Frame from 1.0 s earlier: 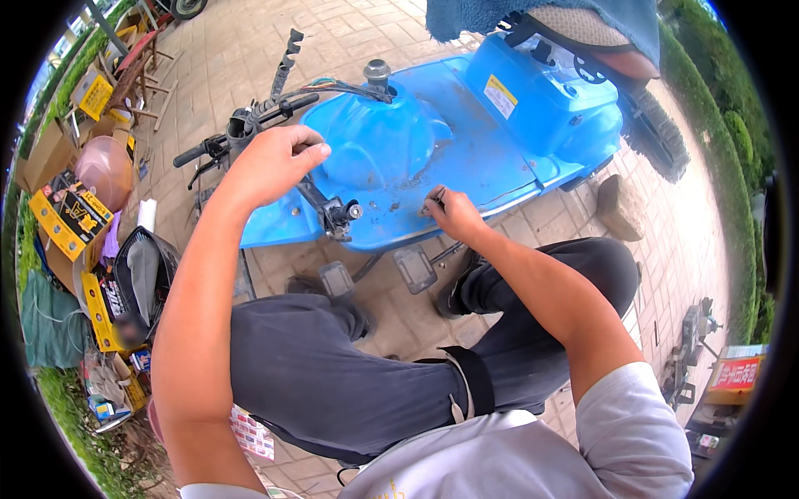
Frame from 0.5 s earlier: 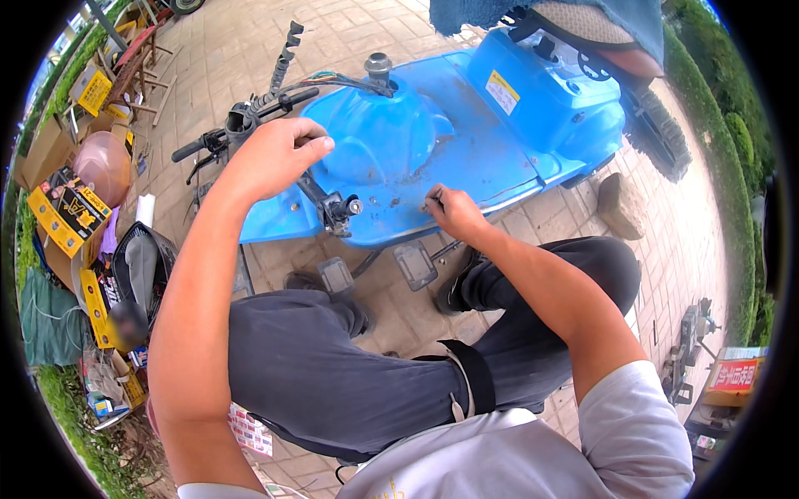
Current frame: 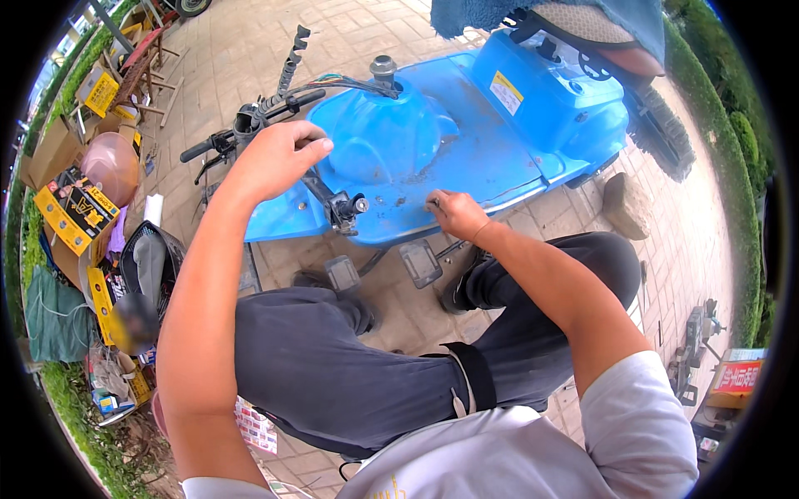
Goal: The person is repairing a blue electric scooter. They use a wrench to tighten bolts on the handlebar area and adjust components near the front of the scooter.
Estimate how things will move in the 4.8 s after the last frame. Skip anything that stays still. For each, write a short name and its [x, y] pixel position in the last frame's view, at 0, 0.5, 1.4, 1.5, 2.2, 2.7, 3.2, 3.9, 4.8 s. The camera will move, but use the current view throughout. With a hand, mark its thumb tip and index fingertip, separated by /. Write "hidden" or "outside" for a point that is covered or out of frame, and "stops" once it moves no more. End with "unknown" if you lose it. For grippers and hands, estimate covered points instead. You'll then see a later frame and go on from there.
small dark metal ring: [434, 203] [447, 199] [432, 205] [429, 196] [425, 183] [440, 188] [442, 189] [677, 88] [596, 214]
left hand: [327, 148]/[320, 143] [333, 143]/[326, 139] [330, 156]/[325, 146] [328, 153]/[323, 147] [306, 161]/[302, 156] [331, 150]/[325, 146] [326, 149]/[319, 144] [302, 171]/[301, 162] [279, 168]/[271, 159]
right hand: [432, 208]/[431, 204] [436, 200]/[437, 200] [429, 209]/[430, 204] [426, 205]/[428, 203] [424, 194]/[426, 198] [435, 193]/[438, 197] [430, 191]/[428, 191] [666, 108]/[659, 108] [499, 321]/[498, 322]

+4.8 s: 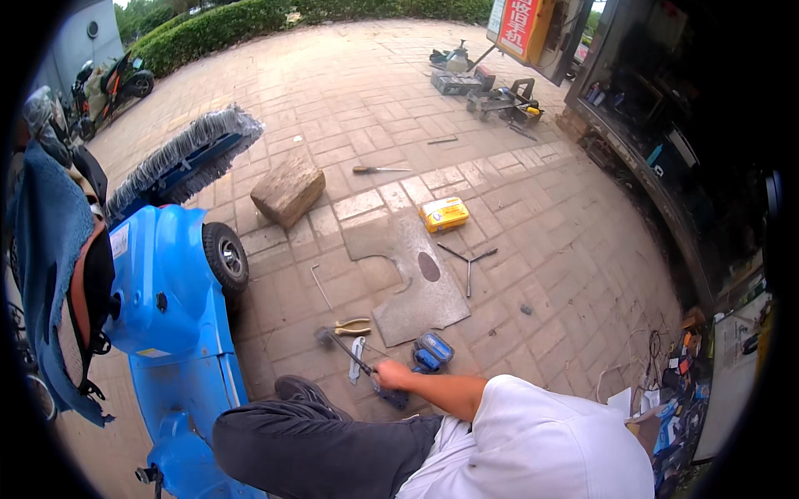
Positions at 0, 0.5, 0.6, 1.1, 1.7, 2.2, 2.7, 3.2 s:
small dark metal ring: [226, 361] [280, 356] [288, 354] hidden hidden hidden [254, 404] [343, 338]
right hand: [373, 378]/[376, 374] [305, 370]/[310, 369] [279, 362]/[285, 364] outside [204, 452]/[208, 447] unknown

